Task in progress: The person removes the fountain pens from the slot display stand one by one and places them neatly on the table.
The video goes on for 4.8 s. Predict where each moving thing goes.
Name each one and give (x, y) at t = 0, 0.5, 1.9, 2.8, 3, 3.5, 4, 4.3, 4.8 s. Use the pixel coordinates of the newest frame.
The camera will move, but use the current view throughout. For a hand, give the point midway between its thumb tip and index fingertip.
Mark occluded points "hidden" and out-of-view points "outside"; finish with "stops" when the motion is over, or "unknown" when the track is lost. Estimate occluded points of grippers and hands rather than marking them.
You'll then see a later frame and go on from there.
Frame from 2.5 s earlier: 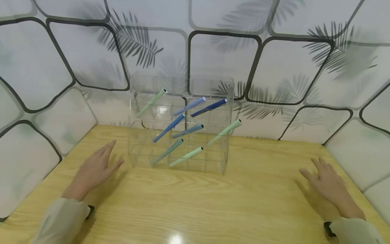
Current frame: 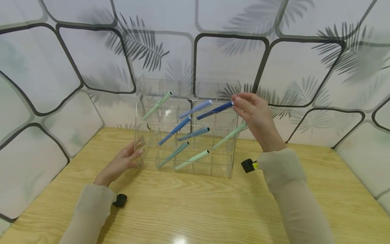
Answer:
dark blue fountain pen: (215, 110) (215, 110) (226, 104) (268, 99) (274, 101) (280, 114) (276, 128) (274, 134) (269, 144)
right hand: (234, 97) (228, 100) (236, 99) (283, 92) (290, 92) (292, 101) (287, 111) (282, 117) (275, 127)

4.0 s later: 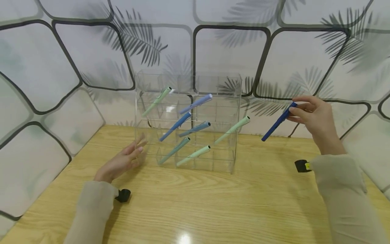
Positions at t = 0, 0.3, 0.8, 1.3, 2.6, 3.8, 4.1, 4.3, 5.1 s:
dark blue fountain pen: (279, 121) (276, 127) (272, 136) (271, 150) (261, 163) stops
right hand: (289, 104) (285, 110) (277, 121) (268, 132) (266, 147) (262, 102) (254, 96) (248, 94) (229, 94)

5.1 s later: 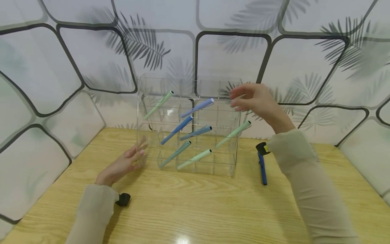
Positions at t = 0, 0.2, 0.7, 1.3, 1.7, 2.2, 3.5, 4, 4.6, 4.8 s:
lavender blue fountain pen: (197, 108) (197, 108) (197, 108) (197, 108) (198, 107) (205, 102) (233, 94) (245, 89) (265, 90) (269, 94)
right hand: (230, 98) (225, 100) (216, 102) (210, 101) (207, 103) (216, 96) (246, 87) (260, 80) (278, 74) (280, 77)

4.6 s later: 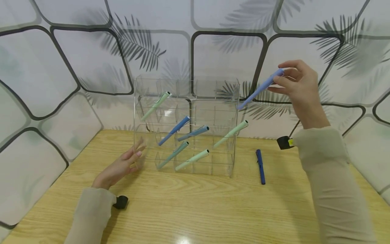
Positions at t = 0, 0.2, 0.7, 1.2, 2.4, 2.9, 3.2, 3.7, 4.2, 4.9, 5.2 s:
lavender blue fountain pen: (261, 89) (265, 93) (266, 106) (269, 120) (270, 140) (271, 149) (270, 155) (267, 162) (266, 166) stops
right hand: (274, 73) (275, 76) (271, 89) (269, 100) (270, 122) (269, 130) (269, 136) (266, 144) (264, 151) (270, 132) (265, 117)

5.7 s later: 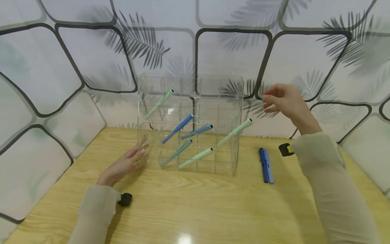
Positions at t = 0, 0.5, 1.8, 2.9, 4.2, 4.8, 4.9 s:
mint green fountain pen: (159, 104) (159, 104) (159, 104) (159, 104) (170, 96) (187, 94) (190, 94)
right hand: (261, 97) (242, 88) (187, 91) (167, 92) (181, 89) (199, 89) (201, 90)

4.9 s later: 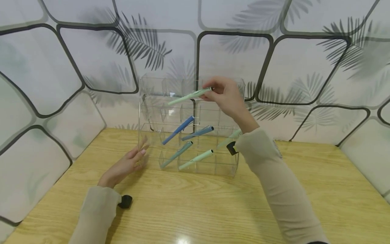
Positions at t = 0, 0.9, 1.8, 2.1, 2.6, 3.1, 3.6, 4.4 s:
mint green fountain pen: (191, 96) (209, 103) (226, 113) (232, 119) (250, 123) (266, 132) (274, 139) (276, 152)
right hand: (203, 92) (224, 100) (244, 113) (250, 120) (269, 121) (281, 118) (283, 122) (278, 132)

